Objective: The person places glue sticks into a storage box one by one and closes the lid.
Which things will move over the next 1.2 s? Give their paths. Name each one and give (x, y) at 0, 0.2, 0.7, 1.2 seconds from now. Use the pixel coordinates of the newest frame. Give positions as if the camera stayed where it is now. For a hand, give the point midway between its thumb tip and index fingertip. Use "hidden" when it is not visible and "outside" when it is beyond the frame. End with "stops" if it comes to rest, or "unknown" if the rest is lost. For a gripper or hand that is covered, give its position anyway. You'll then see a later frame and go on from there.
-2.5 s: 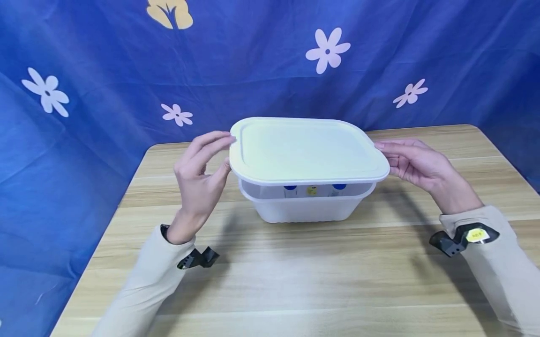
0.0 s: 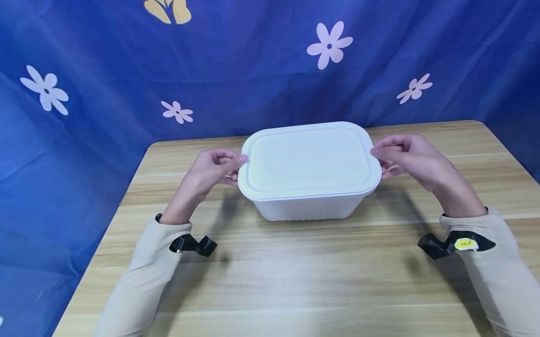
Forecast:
left hand: (230, 161) (229, 160) (254, 147) (269, 150)
right hand: (359, 152) (359, 151) (332, 137) unknown

